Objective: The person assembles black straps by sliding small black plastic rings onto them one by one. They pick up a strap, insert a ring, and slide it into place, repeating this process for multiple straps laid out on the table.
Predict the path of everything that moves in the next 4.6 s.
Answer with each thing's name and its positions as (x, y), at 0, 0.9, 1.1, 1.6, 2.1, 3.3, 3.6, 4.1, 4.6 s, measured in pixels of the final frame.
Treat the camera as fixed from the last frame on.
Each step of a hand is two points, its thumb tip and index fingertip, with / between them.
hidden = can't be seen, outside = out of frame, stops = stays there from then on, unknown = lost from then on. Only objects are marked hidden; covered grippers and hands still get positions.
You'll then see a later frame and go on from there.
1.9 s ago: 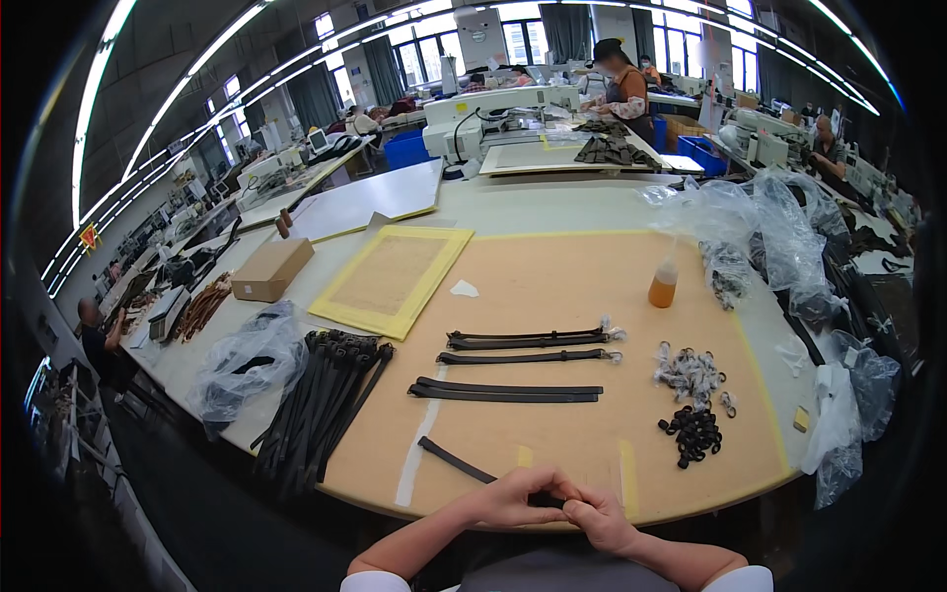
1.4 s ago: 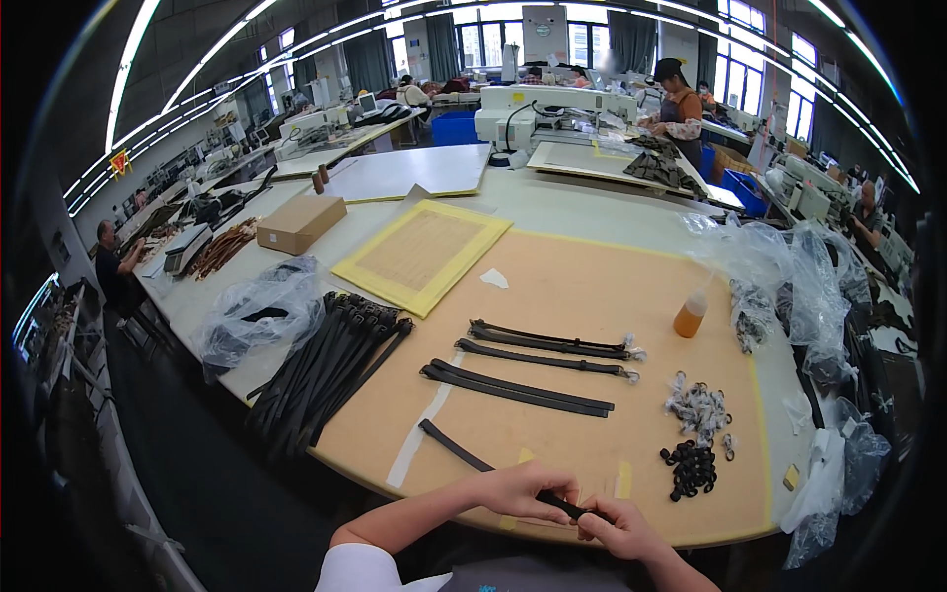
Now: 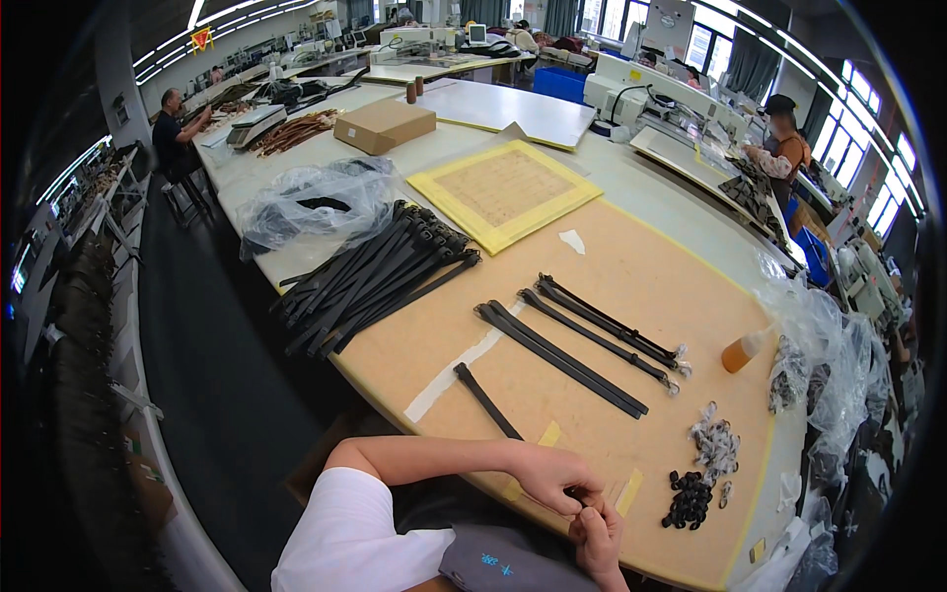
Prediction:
black strap: (518, 438) (544, 449) (547, 450) stops
right hand: (587, 508)/(586, 522) (574, 521)/(572, 510) (572, 517)/(572, 507) (576, 509)/(569, 513) (576, 504)/(570, 516) (579, 513)/(568, 521) (574, 514)/(568, 525) stops

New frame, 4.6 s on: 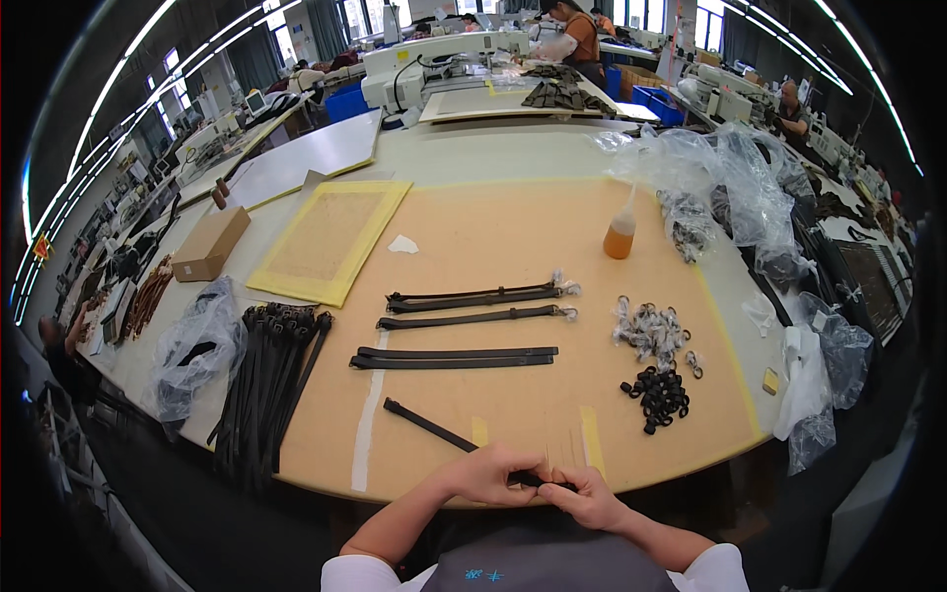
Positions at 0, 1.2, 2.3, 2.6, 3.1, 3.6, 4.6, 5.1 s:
black strap: (473, 448) (466, 310) stops
black strap: (453, 363) (456, 364) (473, 417) (471, 414) (462, 415) (471, 416) (458, 423) (456, 423)
small black plastic ring: hidden hidden (606, 394) (606, 394) (606, 394) (580, 401) (517, 410) hidden
plastic-wrapped metal clasp: hidden hidden (603, 332) (605, 364) (607, 361) (609, 359) (577, 373) (571, 398)
left hand: (534, 492)/(545, 481) (477, 361)/(475, 352) (536, 430)/(540, 413) (530, 414)/(531, 399) (527, 413)/(533, 399) (538, 416)/(544, 402) (533, 415)/(537, 398) (533, 414)/(534, 401)
right hand: (542, 490)/(557, 500) (593, 321)/(593, 313) (611, 338)/(606, 324) (611, 359)/(596, 350) (614, 381)/(615, 375) (585, 397)/(586, 395) (582, 387)/(589, 381) (575, 411)/(577, 396)

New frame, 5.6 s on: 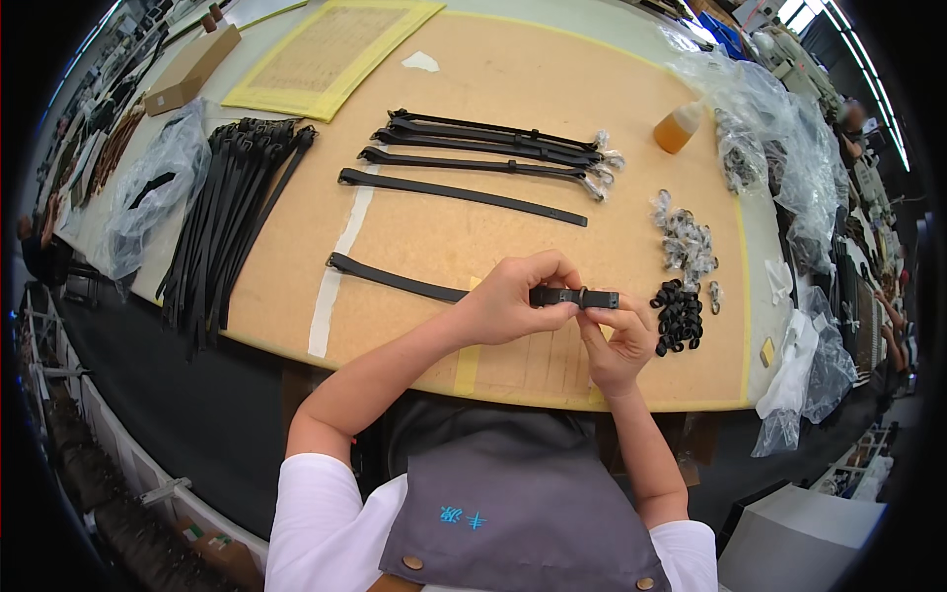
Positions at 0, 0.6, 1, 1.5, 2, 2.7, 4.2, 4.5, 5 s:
black strap: (471, 297) (478, 300) (467, 308) (460, 322) (460, 325) (464, 322) (452, 387) (449, 374) (468, 163)
plastic-wrapped metal clasp: (583, 299) (588, 340) (600, 348) hidden hidden hidden hidden hidden hidden
left hand: (568, 309)/(570, 288) (569, 343)/(579, 329) (558, 353)/(576, 337) (554, 357)/(558, 334) (555, 361)/(557, 339) (558, 358)/(564, 339) (558, 452)/(531, 439) (553, 431)/(530, 428) (452, 152)/(445, 141)
right hand: (579, 315)/(589, 312) (610, 340)/(598, 326) (570, 351)/(570, 344) (578, 348)/(576, 355) (579, 351)/(577, 358) (576, 351)/(577, 356) (564, 437)/(564, 429) (554, 425)/(551, 418) (571, 186)/(581, 192)

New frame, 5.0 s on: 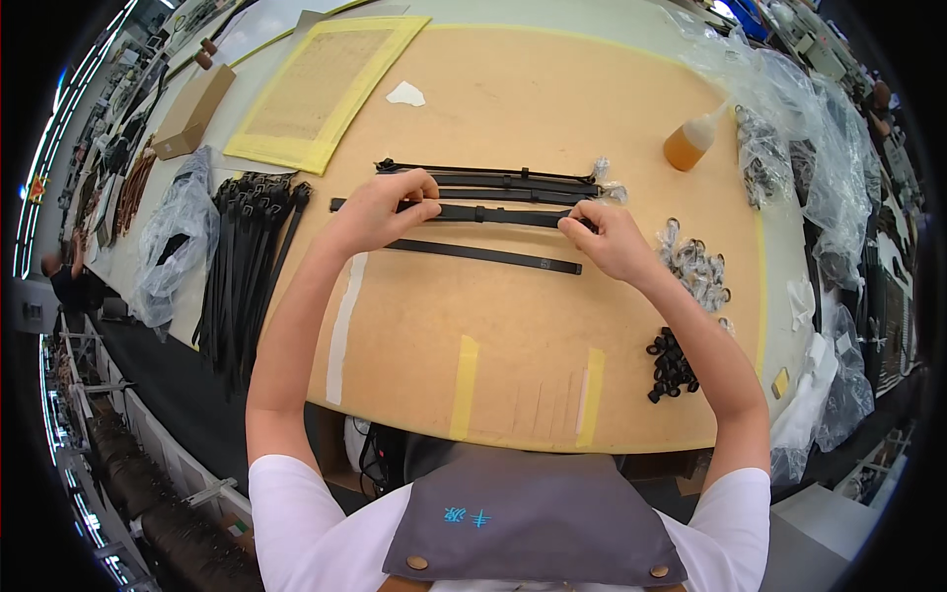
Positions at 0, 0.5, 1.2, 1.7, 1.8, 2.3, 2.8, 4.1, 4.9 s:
black strap: (471, 253) (461, 262) (465, 346) (472, 343) (474, 343) (473, 343) (475, 340) (476, 349) (476, 358)
small black plastic ring: hidden hidden (664, 318) (595, 357) (598, 364) (588, 380) (583, 382) hidden hidden
plastic-wrapped metal clasp: hidden hidden hidden hidden hidden hidden hidden (672, 351) (575, 368)
left hand: (435, 210)/(428, 198) (521, 307)/(532, 292) (561, 355)/(569, 334) (560, 362)/(570, 343) (557, 369)/(568, 351) (550, 381)/(563, 366) (548, 380)/(560, 367) (556, 372)/(562, 352) (553, 386)/(555, 370)
right hand: (564, 228)/(577, 231) (549, 306)/(560, 293) (670, 322)/(678, 314) (597, 373)/(603, 347) (598, 373)/(604, 345) (591, 393)/(591, 359) (586, 397)/(584, 361) (680, 353)/(690, 343) (592, 381)/(594, 370)

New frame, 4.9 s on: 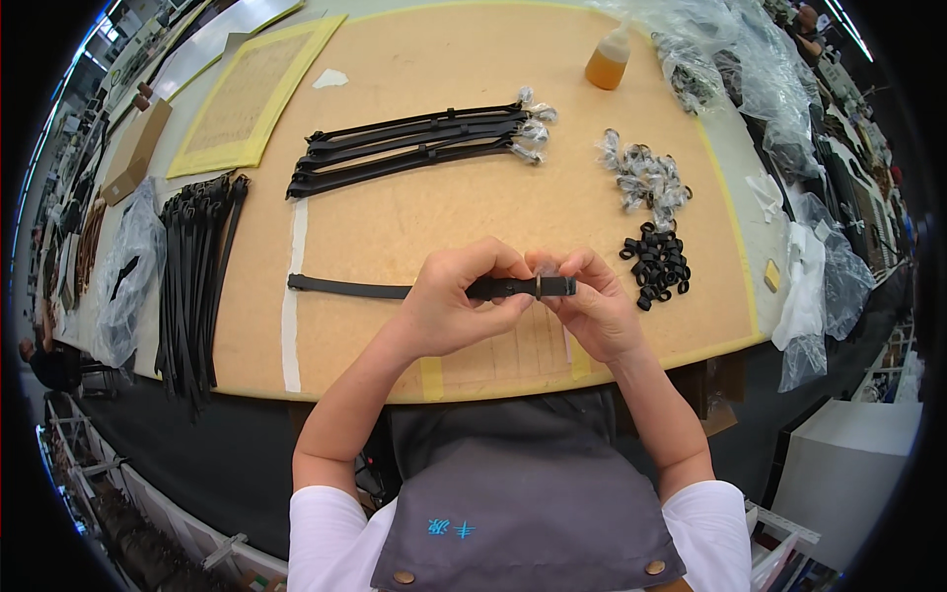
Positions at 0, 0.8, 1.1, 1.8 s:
black strap: (429, 293) (414, 294) (411, 302) (412, 305)
plastic-wrapped metal clasp: (543, 277) (558, 301) hidden hidden
left hand: (523, 302)/(520, 282) (517, 316)/(518, 293) stops
right hand: (566, 286)/(565, 274) (529, 310)/(530, 310) stops

